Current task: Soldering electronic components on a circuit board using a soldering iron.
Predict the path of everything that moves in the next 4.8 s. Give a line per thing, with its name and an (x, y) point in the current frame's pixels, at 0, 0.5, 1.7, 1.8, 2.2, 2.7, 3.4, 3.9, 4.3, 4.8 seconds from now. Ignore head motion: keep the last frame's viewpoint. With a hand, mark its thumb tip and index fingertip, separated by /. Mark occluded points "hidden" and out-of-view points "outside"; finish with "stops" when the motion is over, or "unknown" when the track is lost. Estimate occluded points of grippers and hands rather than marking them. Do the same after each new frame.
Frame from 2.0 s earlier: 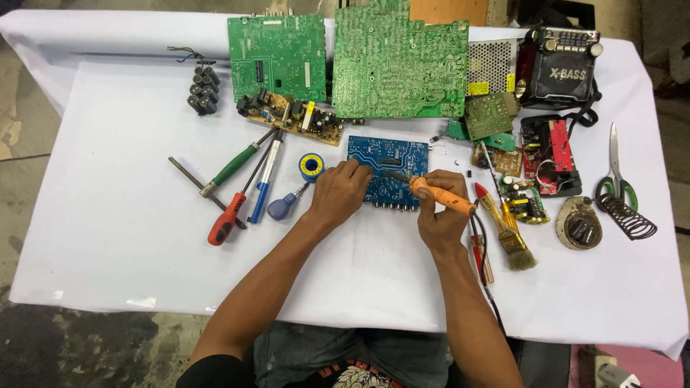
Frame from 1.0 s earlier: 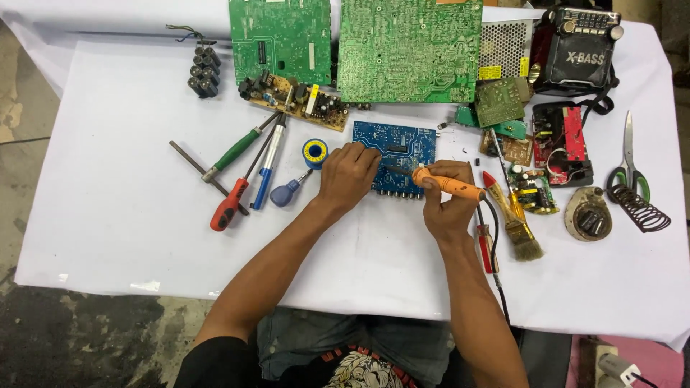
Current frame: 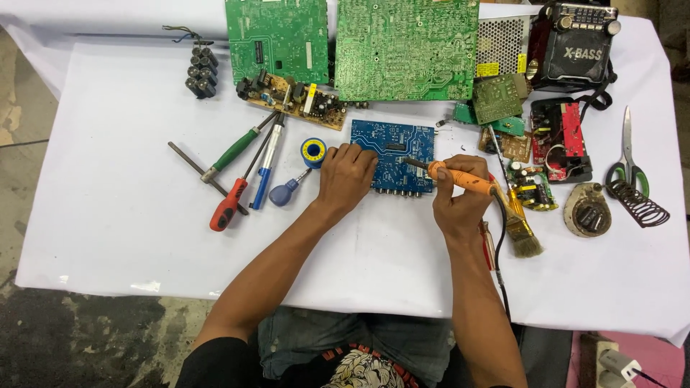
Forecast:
orange soldering iron: (452, 176) (429, 172) (414, 148) (412, 149) (410, 150) (434, 161) (418, 166) (418, 166) (421, 166) (425, 166)
left hand: (376, 157)/(373, 156) (364, 148)/(363, 145) (374, 150)/(376, 148) (374, 151)/(375, 148) (371, 153)/(377, 152) (357, 142)/(358, 141) (359, 146)/(358, 145) stops
right hand: (443, 166)/(451, 170) (418, 167)/(426, 165) (384, 151)/(395, 143) (388, 150)/(396, 144) (391, 149)/(395, 148) (419, 166)/(432, 135) (405, 164)/(414, 157) (405, 162)/(413, 156) (409, 163)/(417, 158) (414, 160)/(422, 157)

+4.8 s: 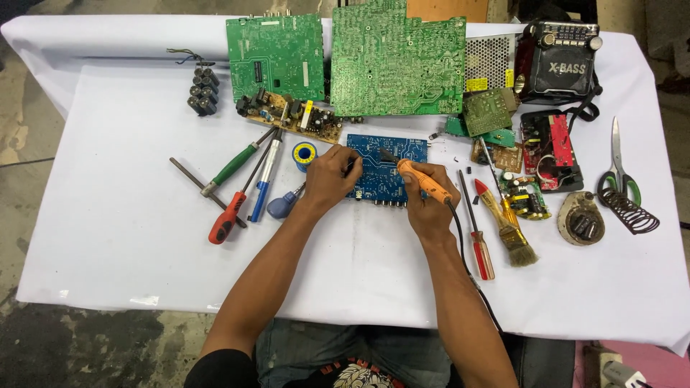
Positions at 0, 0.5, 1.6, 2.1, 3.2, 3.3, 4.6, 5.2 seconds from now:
orange soldering iron: (418, 177) (421, 179) (427, 182) (427, 185) (444, 184) (445, 185) (428, 191) (414, 193)
left hand: (358, 159)/(356, 160) (359, 160)/(356, 160) (364, 162)/(363, 162) (364, 168)/(362, 168) (378, 173)/(376, 172) (379, 174)/(377, 173) (359, 186)/(358, 179) (354, 177)/(355, 172)
right hand: (407, 171)/(415, 168) (410, 171)/(416, 168) (417, 172)/(421, 172) (420, 173)/(421, 175) (440, 169)/(438, 179) (440, 169)/(438, 179) (427, 176)/(425, 187) (408, 180)/(409, 185)

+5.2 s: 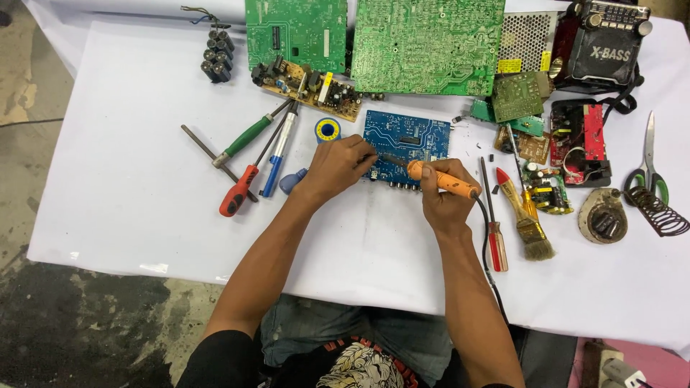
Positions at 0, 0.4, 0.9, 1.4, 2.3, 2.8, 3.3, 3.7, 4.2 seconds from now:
orange soldering iron: (433, 178) (433, 176) (432, 178) (429, 180) (445, 179) (488, 178) (445, 157) (412, 161) (411, 157)
left hand: (372, 157)/(373, 152) (369, 153)/(368, 149) (371, 154)/(369, 152) (370, 154)/(367, 154) (371, 171)/(371, 165) (374, 163)/(375, 157) (385, 162)/(387, 158) (383, 157)/(386, 154) (383, 159)/(389, 152)
right hand: (429, 164)/(429, 169) (428, 164)/(428, 168) (424, 164)/(427, 167) (420, 167)/(423, 170) (442, 164)/(440, 174) (488, 163)/(481, 166) (422, 161)/(428, 138) (388, 166)/(390, 158) (394, 159)/(391, 154)

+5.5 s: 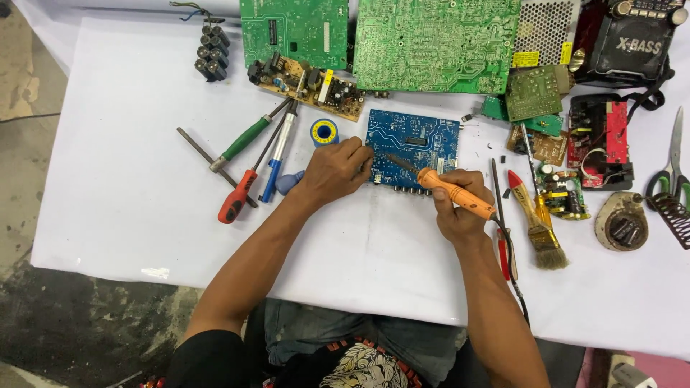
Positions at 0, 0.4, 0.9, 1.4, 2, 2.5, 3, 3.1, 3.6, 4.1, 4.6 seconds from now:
right hand: (441, 187)/(447, 181) (440, 187)/(446, 182) (440, 186)/(444, 183) (441, 185)/(444, 182) (444, 182)/(446, 181) (441, 183)/(444, 180) (441, 184)/(443, 182) (444, 181)/(447, 180) (441, 179)/(445, 178) (436, 171)/(443, 167) (433, 170)/(441, 167)

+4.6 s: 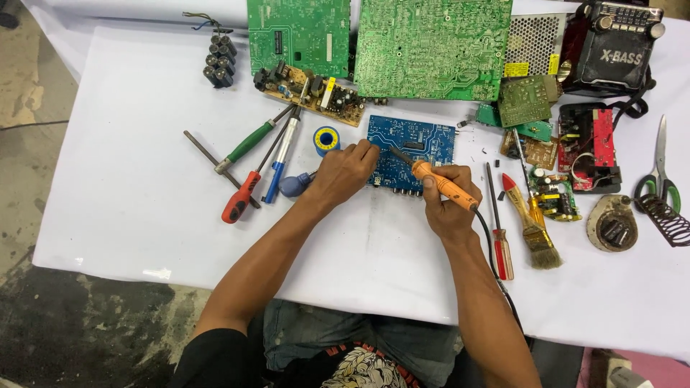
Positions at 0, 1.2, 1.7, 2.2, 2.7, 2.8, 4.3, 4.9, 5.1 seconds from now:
right hand: (430, 172)/(438, 170) (431, 175)/(437, 174) (433, 174)/(438, 173) (433, 174)/(439, 174) (444, 173)/(448, 171) (442, 173)/(446, 172) (438, 172)/(443, 172) stops

